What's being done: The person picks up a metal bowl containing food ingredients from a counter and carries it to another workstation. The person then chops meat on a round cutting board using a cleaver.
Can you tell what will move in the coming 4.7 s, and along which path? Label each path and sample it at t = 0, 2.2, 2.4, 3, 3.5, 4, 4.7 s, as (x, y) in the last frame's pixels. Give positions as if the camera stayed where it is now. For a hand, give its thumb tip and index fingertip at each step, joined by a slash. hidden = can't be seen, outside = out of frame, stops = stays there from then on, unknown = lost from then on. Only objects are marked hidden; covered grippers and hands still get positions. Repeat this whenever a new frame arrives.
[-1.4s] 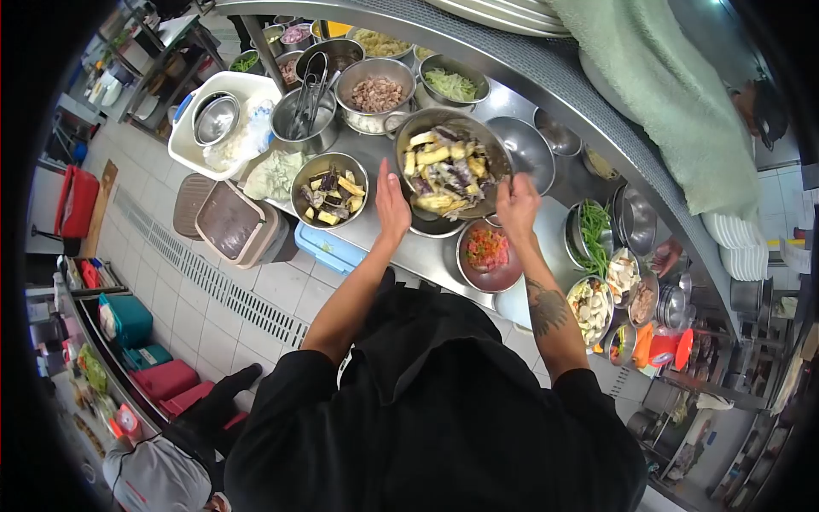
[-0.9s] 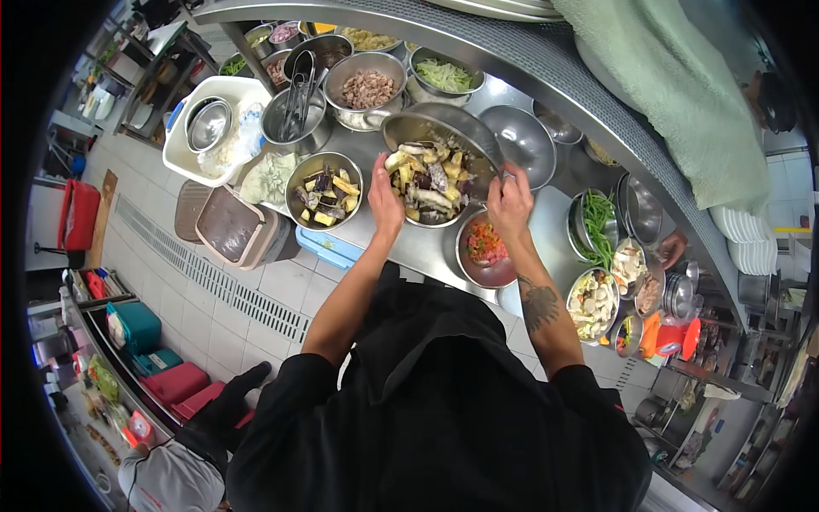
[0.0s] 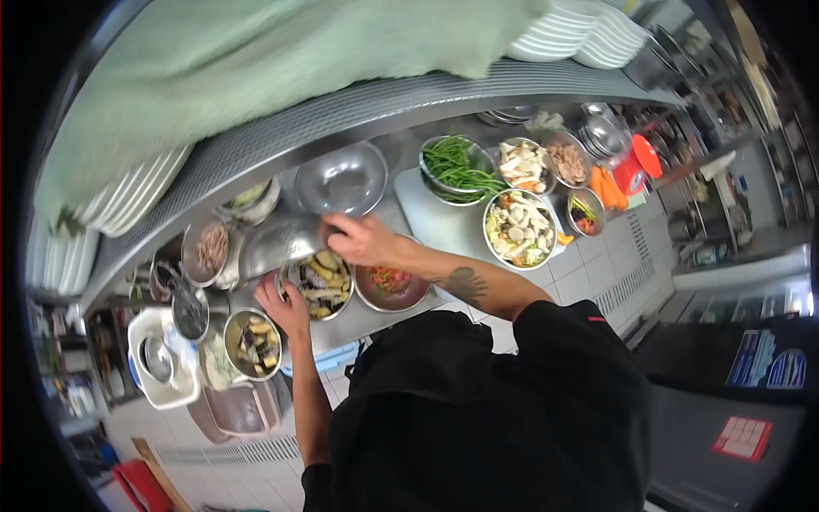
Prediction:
steel colander with handles: (282, 244) (335, 170) stops
steel bowl of mixed chopped vegetables: (518, 229) (576, 111) (556, 100) stops
left hand: (286, 277)/(275, 266) (405, 327)/(399, 318) (448, 353)/(439, 348) (426, 350)/(419, 346) (369, 431)/(366, 426) (420, 330)/(420, 324) (569, 187)/(564, 189)
right hand: (339, 236)/(344, 238) (567, 108)/(569, 107) (545, 105)/(552, 107) (373, 250)/(365, 245) (333, 236)/(333, 235) (543, 160)/(545, 149) (585, 153)/(578, 138)

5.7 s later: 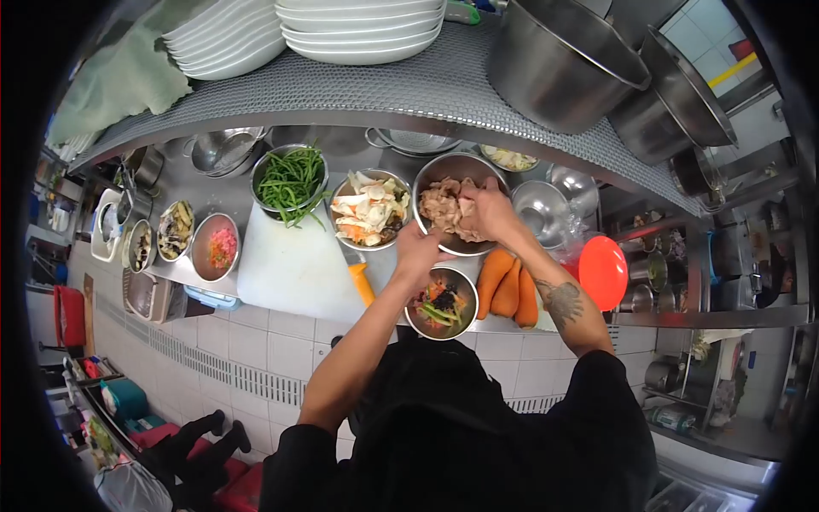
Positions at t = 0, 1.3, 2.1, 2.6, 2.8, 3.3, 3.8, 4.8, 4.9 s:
steel mixing bowl for sliced meat: (461, 204) (455, 205) (461, 205) (459, 199) (457, 199) (463, 177) (457, 191) (360, 281) (381, 264)
handful of sliced meat: (471, 205) hidden (448, 206) (469, 171) (487, 154) (507, 158) (503, 144) stops
portion of sliced meat: (445, 207) (451, 209) (446, 217) (457, 208) (454, 204) (460, 182) (456, 197) (366, 278) (388, 263)
left hand: (442, 226)/(444, 217) (434, 222)/(438, 216) (442, 219)/(446, 214) (437, 216)/(440, 210) (435, 213)/(439, 210) (440, 197)/(445, 191) (439, 206)/(442, 202) (334, 322)/(337, 307) (351, 310)/(355, 297)
right hand: (466, 222)/(462, 187) (465, 182)/(464, 157) (451, 212)/(441, 182) (473, 178)/(470, 161) (502, 165)/(501, 152) (521, 156)/(523, 146) (524, 129)/(526, 123) (415, 268)/(414, 260) (434, 254)/(435, 248)

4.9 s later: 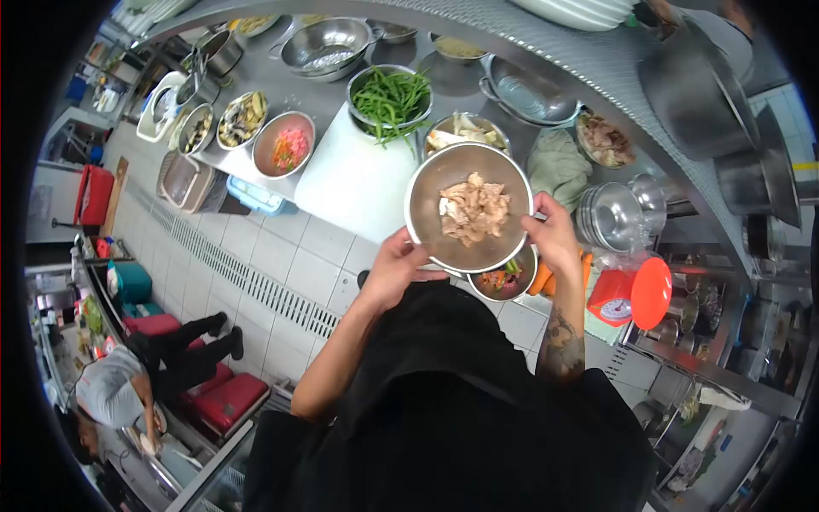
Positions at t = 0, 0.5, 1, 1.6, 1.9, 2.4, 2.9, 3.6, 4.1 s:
steel mixing bowl for sliced meat: (468, 207) (534, 188) (542, 197) (542, 197) (542, 197) (542, 198) (560, 195) (493, 113) (574, 289)
portion of sliced meat: (473, 209) (536, 198) (537, 199) (537, 199) (537, 199) (540, 199) (551, 201) (462, 162) (468, 142)
left hand: (430, 242)/(437, 231) (335, 263)/(336, 263) (289, 251)/(293, 251) (334, 205)/(340, 208) (432, 163)/(433, 166) (438, 164)/(435, 167) (426, 135)/(427, 129) (466, 136)/(470, 115) (445, 90)/(457, 87)
right hand: (524, 215)/(525, 210) (570, 189)/(578, 190) (564, 211)/(583, 211) (513, 361)/(527, 364) (543, 369)/(555, 371) (566, 233)/(577, 234) (589, 208)/(602, 206) (526, 127)/(526, 119) (571, 332)/(573, 337)

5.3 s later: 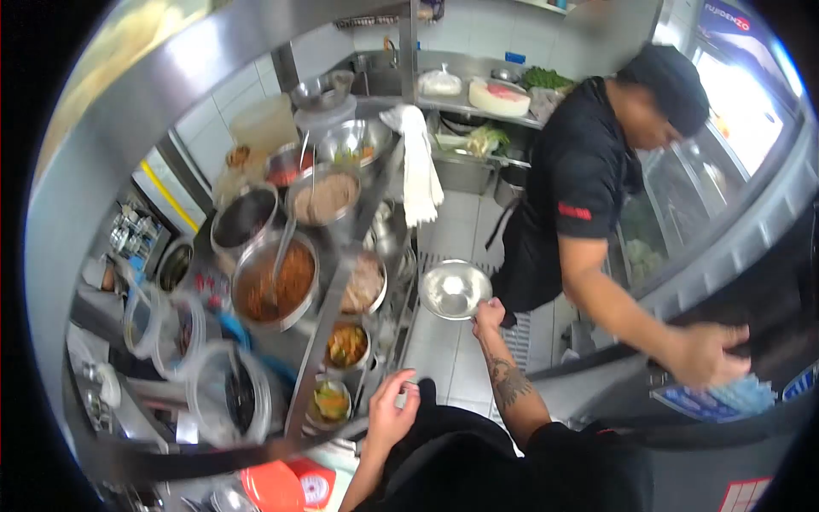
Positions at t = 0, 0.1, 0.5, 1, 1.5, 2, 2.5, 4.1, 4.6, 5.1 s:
steel mixing bowl for sliced meat: (454, 289) (462, 261) (467, 166) (412, 103) (408, 68) (391, 95) (398, 100) (398, 100) hidden hidden
left hand: (413, 388)/(412, 372) (429, 338)/(429, 322) (465, 199)/(467, 190) (440, 109)/(440, 106) (403, 77)/(403, 77) (386, 63)/(385, 64) (396, 61)/(396, 67) (393, 66)/(395, 67) (387, 66)/(389, 68) unknown
right hand: (480, 297)/(486, 302) (484, 270)/(489, 274) (482, 178)/(483, 177) (429, 103)/(434, 103) (421, 70)/(423, 71) (398, 93)/(400, 93) (398, 73)/(398, 75) (441, 52)/(445, 53) (527, 10)/(528, 10) unknown

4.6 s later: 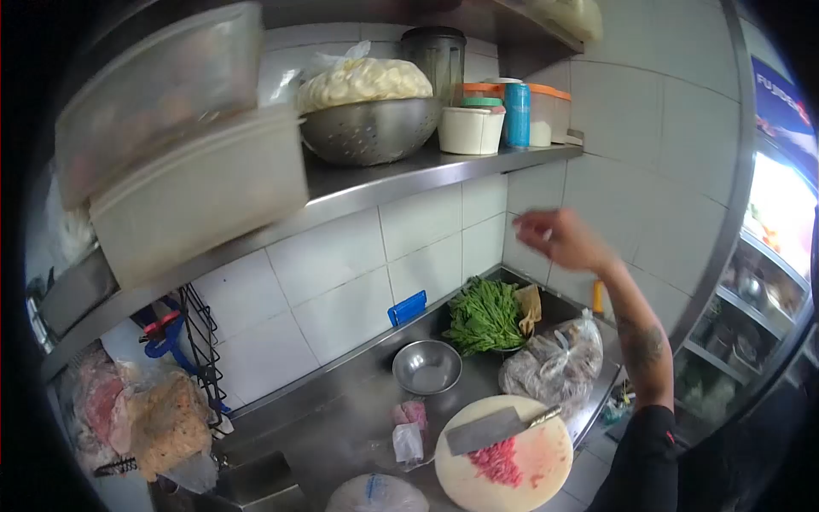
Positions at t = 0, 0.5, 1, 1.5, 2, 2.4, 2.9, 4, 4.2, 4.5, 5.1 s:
pink cloth: hidden hidden (730, 202) outside outside outside outside outside outside outside outside

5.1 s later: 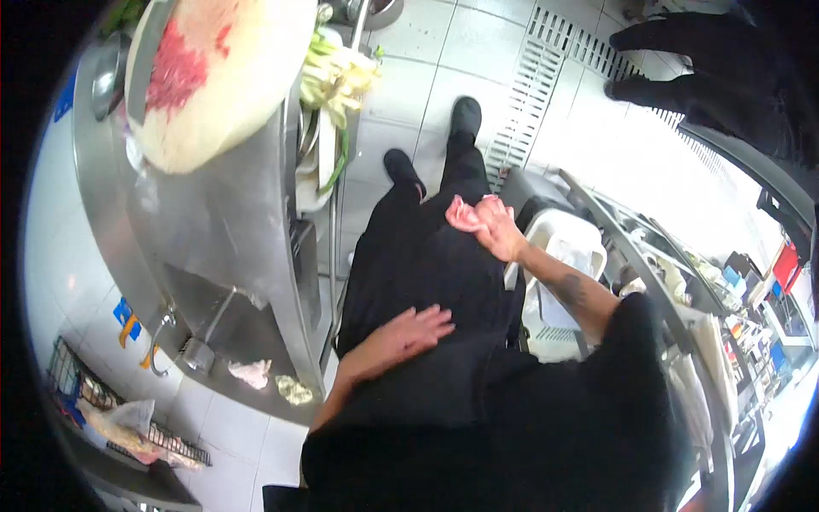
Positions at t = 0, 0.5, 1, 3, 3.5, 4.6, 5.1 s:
pink cloth: (468, 215) (483, 214) (498, 227) hidden hidden hidden hidden
left hand: (431, 345)/(452, 327) (445, 325)/(464, 317) (449, 314)/(466, 297) (265, 320)/(273, 299) (313, 238)/(335, 205) (789, 195)/(784, 192) (752, 141)/(748, 135)
right hand: (478, 229)/(474, 206) (491, 202)/(491, 191) (482, 225)/(498, 212) unknown

